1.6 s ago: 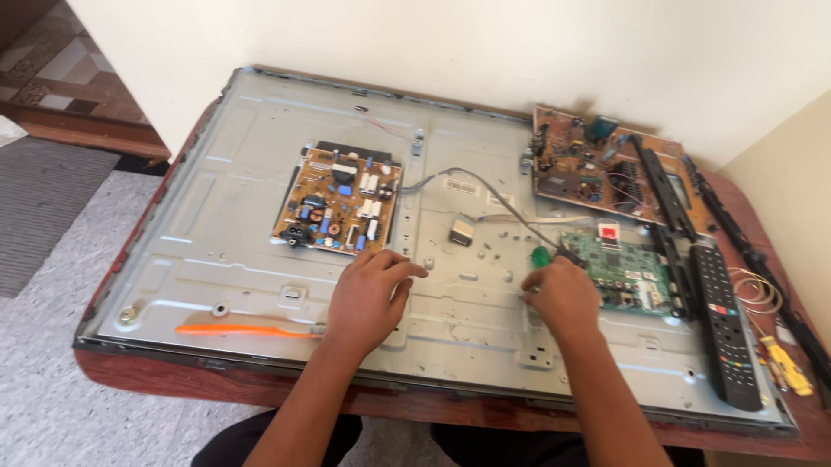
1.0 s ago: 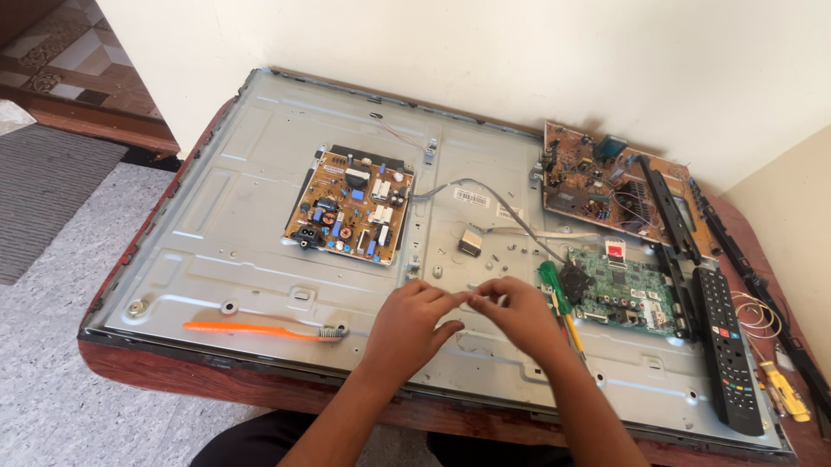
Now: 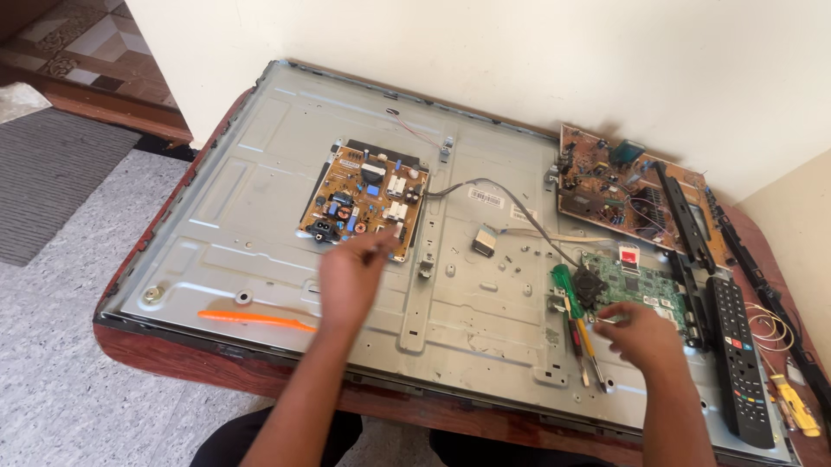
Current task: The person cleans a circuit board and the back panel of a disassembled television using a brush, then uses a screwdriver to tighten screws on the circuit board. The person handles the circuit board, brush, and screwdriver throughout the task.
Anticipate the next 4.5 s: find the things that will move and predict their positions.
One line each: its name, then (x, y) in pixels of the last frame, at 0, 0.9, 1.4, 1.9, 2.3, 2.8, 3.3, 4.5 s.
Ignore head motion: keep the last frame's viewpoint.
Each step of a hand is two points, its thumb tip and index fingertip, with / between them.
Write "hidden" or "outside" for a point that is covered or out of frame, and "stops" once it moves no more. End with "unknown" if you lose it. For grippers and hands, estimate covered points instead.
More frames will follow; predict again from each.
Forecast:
green-handled screwdriver with yellow shaft: (575, 311) (593, 322) (582, 198) (514, 206) (512, 211) (508, 212) (486, 218) (478, 218)
small metal screw: (393, 232) (400, 253) stops
left hand: (396, 244)/(396, 223) (400, 259)/(399, 250) (402, 257)/(401, 250) (403, 257)/(406, 250) (404, 255)/(408, 242) (399, 258)/(402, 251) stops
right hand: (593, 329)/(601, 318) (586, 322)/(586, 312) (554, 209)/(554, 197) (492, 222)/(499, 209) (481, 224)/(484, 211) (474, 222)/(478, 211) (457, 228)/(460, 216) (451, 231)/(454, 215)

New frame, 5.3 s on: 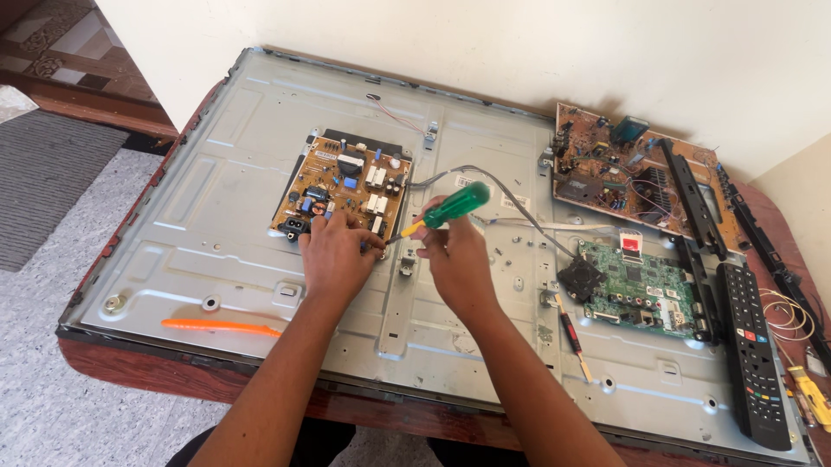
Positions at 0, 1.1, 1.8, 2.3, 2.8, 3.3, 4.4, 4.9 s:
green-handled screwdriver with yellow shaft: (432, 218) (405, 207) (400, 191) (393, 190) (392, 195) (397, 195) (394, 194) (393, 205)
left hand: (379, 257)/(380, 249) (379, 255)/(381, 242) (385, 202)/(379, 156) (398, 213)/(389, 173) (397, 216)/(391, 180) (396, 217)/(386, 196) (392, 217)/(390, 189) (403, 225)/(394, 197)
right hand: (423, 229)/(428, 212) (393, 217)/(400, 199) (408, 216)/(412, 146) (382, 192)/(402, 142) (380, 192)/(408, 157) (385, 192)/(407, 156) (397, 189)/(384, 152) (383, 186)/(375, 159)

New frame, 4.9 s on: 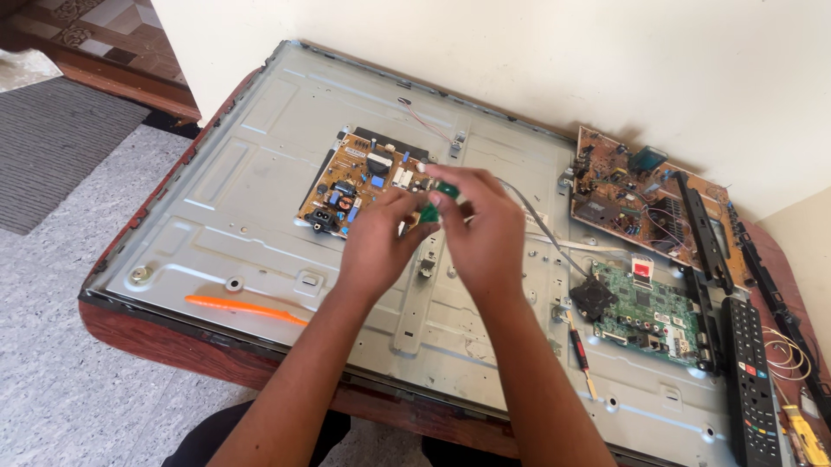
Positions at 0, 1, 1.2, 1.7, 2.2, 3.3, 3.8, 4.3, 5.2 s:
green-handled screwdriver with yellow shaft: (432, 206) (430, 209) (437, 208) (428, 197) (438, 208) (574, 294) (506, 273) (415, 212) (391, 204)
small metal screw: hidden hidden hidden hidden hidden hidden (451, 240) (323, 199) (330, 202)
left hand: (436, 227)/(430, 198) (437, 228)/(425, 209) (438, 231)/(427, 218) (419, 227)/(415, 207) (427, 234)/(422, 201) (342, 201)/(340, 181) (438, 244)/(439, 209) (328, 205)/(327, 184) (323, 217)/(331, 192)
right hand: (430, 187)/(426, 161) (422, 196)/(430, 176) (423, 196)/(449, 182) (424, 201)/(439, 157) (410, 199)/(430, 169) (526, 276)/(538, 271) (468, 238)/(470, 242) (383, 222)/(389, 219) (372, 223)/(380, 218)

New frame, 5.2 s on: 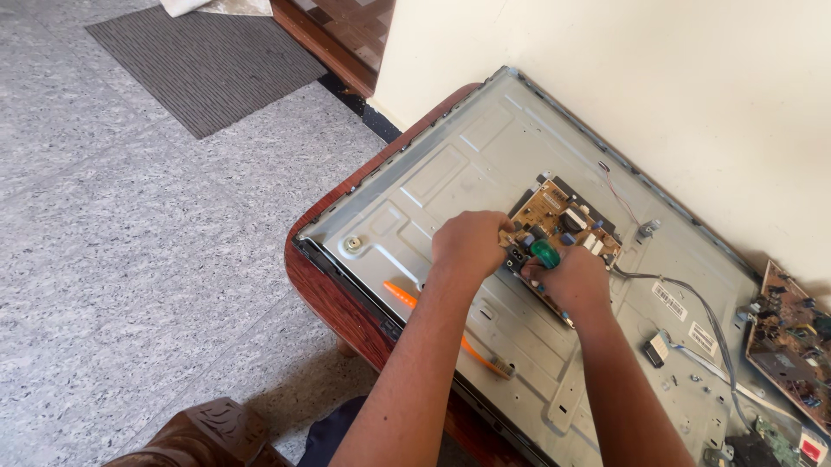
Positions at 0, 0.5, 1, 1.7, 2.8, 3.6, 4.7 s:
green-handled screwdriver with yellow shaft: (553, 263) (554, 281) (557, 275) (549, 284) (633, 246) (590, 249) (567, 244)
left hand: (495, 253)/(511, 231) (495, 255)/(511, 233) (520, 259)/(524, 243) (519, 257)/(523, 238) (515, 258)/(521, 239) (512, 257)/(529, 248) (557, 273)/(552, 245)
right hand: (526, 273)/(533, 271) (527, 284)/(533, 275) (528, 266)/(542, 267) (516, 276)/(532, 265) (608, 242)/(632, 244) (605, 227)/(632, 216) (572, 220)/(625, 186)

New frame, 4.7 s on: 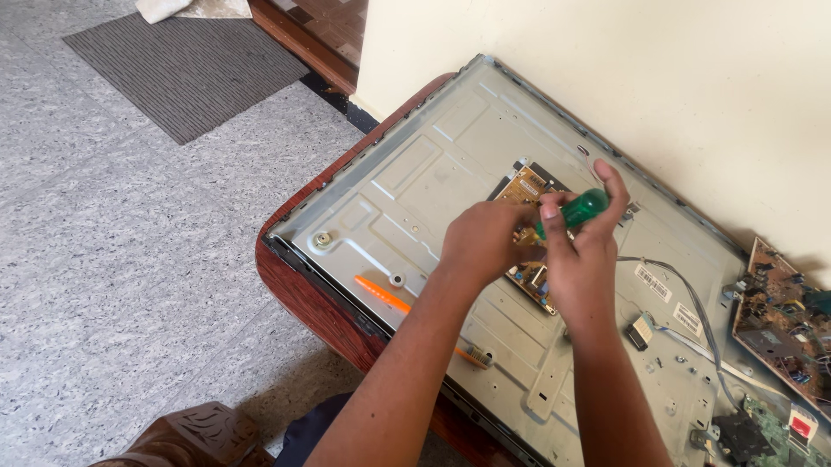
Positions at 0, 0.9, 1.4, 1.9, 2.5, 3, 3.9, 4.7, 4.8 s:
green-handled screwdriver with yellow shaft: (548, 227) (558, 223) (557, 222) (559, 222) (561, 228) (565, 227) (557, 227) (546, 222) (547, 224)
left hand: (540, 257)/(535, 230) (560, 241)/(561, 198) (564, 236)/(550, 204) (566, 237)/(561, 206) (564, 248)/(569, 204) (561, 250)/(556, 218) (551, 244)/(560, 214) (540, 247)/(539, 217) (539, 242)/(542, 217)
right hand: (550, 203)/(602, 165) (593, 198)/(606, 168) (582, 209)/(587, 171) (601, 205)/(593, 173) (599, 204)/(593, 180) (612, 202)/(614, 175) (593, 208)/(603, 178) (555, 212)/(592, 185) (556, 212)/(601, 170)

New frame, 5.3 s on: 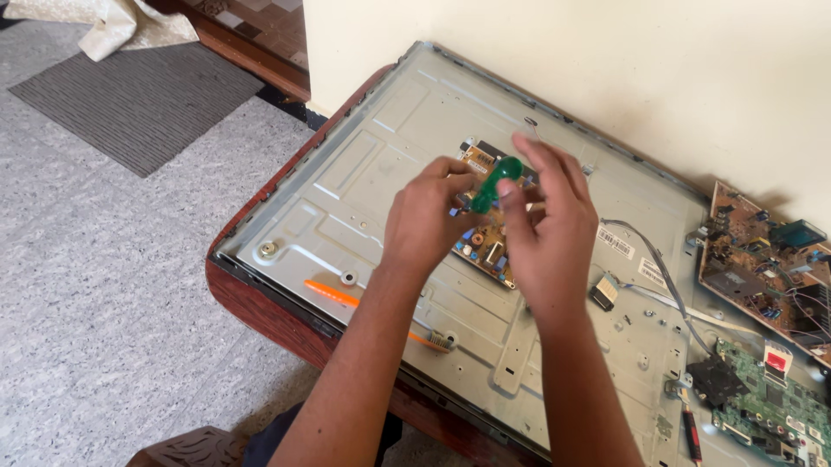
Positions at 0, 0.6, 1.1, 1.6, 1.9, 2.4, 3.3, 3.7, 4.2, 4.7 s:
green-handled screwdriver with yellow shaft: (483, 200) (491, 198) (499, 185) (468, 187) (460, 187) (452, 187) (423, 175) (415, 173) (428, 174) (434, 164)
left hand: (485, 225)/(484, 184) (481, 217)/(492, 179) (439, 201)/(451, 179) (400, 229)/(420, 209) (404, 236)/(421, 223) (416, 229)/(419, 218) (409, 224)/(420, 213) (416, 202)/(419, 190) (444, 191)/(441, 161) (444, 187)/(440, 152)
right hand: (502, 183)/(511, 145) (510, 187)/(516, 153) (533, 172)/(548, 135) (496, 179)/(506, 144) (485, 177)/(494, 145) (474, 178)/(485, 146) (433, 161)/(439, 114) (416, 158)/(411, 111) (420, 141)/(428, 86) (455, 134)/(441, 109)

